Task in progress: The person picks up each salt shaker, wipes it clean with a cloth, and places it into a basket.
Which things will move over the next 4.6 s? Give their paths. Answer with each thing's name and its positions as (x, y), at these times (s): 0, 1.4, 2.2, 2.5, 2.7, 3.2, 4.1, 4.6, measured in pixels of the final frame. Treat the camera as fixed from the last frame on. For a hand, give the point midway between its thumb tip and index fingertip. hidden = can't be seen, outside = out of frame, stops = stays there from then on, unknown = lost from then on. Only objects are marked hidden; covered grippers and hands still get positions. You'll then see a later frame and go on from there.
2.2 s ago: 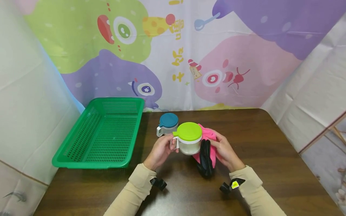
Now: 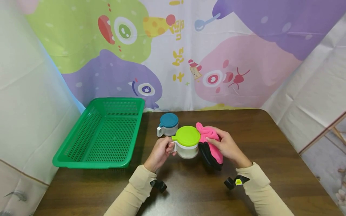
green-lidded salt shaker: (187, 142) (187, 142) (189, 143) (190, 143) (191, 144) (190, 145) (190, 148) (190, 149)
pink and black cloth: (210, 146) (210, 143) (207, 139) (208, 136) (207, 134) (207, 135) (203, 136) (200, 140)
right hand: (202, 132) (201, 132) (202, 135) (201, 137) (200, 138) (197, 140) (193, 143) (191, 142)

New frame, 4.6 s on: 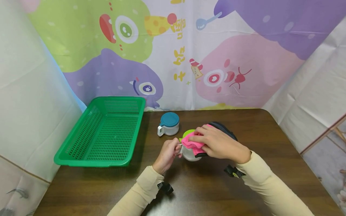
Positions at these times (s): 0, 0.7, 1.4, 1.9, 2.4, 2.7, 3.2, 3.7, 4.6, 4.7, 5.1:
green-lidded salt shaker: (191, 148) (192, 150) (194, 153) (196, 154) (198, 154) (199, 153) (197, 151) (196, 150) (191, 146) stops
pink and black cloth: (200, 140) (197, 143) (198, 144) (201, 143) (204, 141) (206, 140) (208, 140) stops
right hand: (191, 142) (192, 141) (192, 139) (193, 137) (196, 135) (197, 135) (199, 134) (202, 134) (204, 135) (203, 135) (200, 136)

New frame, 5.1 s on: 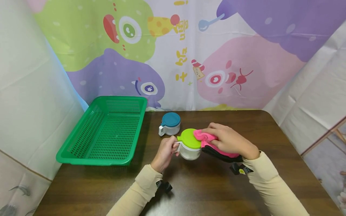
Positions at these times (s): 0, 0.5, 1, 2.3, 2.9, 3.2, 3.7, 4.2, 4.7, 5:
green-lidded salt shaker: (190, 144) (190, 144) (189, 144) (192, 152) (194, 153) (194, 152) (192, 149) (189, 147) (187, 143) (186, 143)
pink and black cloth: (211, 143) (209, 144) (206, 145) (200, 146) (201, 143) (203, 142) (207, 142) (210, 143) (213, 145) (213, 146)
left hand: (173, 142) (173, 142) (174, 142) (177, 146) (178, 147) (177, 147) (175, 145) (172, 144) (170, 142) (169, 141)
right hand: (201, 136) (199, 137) (197, 139) (191, 139) (193, 137) (194, 136) (198, 136) (202, 136) (204, 137) (205, 138)

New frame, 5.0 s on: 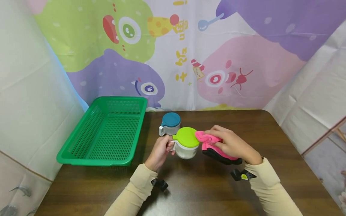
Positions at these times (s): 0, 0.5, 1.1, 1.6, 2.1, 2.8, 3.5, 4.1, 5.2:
green-lidded salt shaker: (187, 143) (187, 141) (183, 136) (176, 128) (165, 116) (151, 105) (131, 103) (118, 103) (110, 111)
pink and black cloth: (214, 146) (214, 146) (215, 146) (217, 146) (217, 146) (216, 146) (218, 146) (220, 146) (222, 149)
left hand: (169, 141) (170, 140) (165, 135) (159, 127) (149, 118) (135, 107) (119, 106) (107, 106) (102, 110)
right hand: (205, 138) (206, 138) (207, 137) (208, 137) (208, 137) (209, 137) (209, 138) (212, 138) (214, 140)

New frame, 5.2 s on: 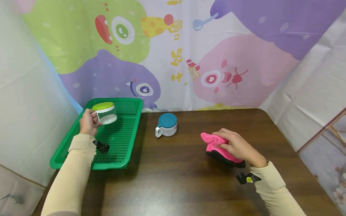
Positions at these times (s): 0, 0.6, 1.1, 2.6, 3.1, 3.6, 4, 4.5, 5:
pink and black cloth: (218, 149) (221, 149) (220, 149) (223, 149) (225, 150) stops
left hand: (97, 112) (94, 114) (95, 115) (102, 121) (98, 122) (98, 111) (107, 107) (123, 106) (136, 111)
right hand: (211, 140) (212, 140) (212, 140) (216, 141) stops

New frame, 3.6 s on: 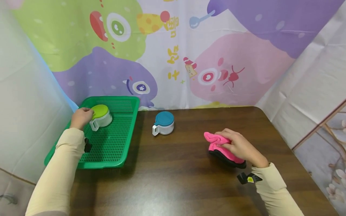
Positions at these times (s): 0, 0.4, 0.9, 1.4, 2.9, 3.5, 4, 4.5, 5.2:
left hand: (93, 109) (103, 106) (119, 104) (133, 109) (156, 126) (154, 126) (154, 126) (156, 126) (163, 129)

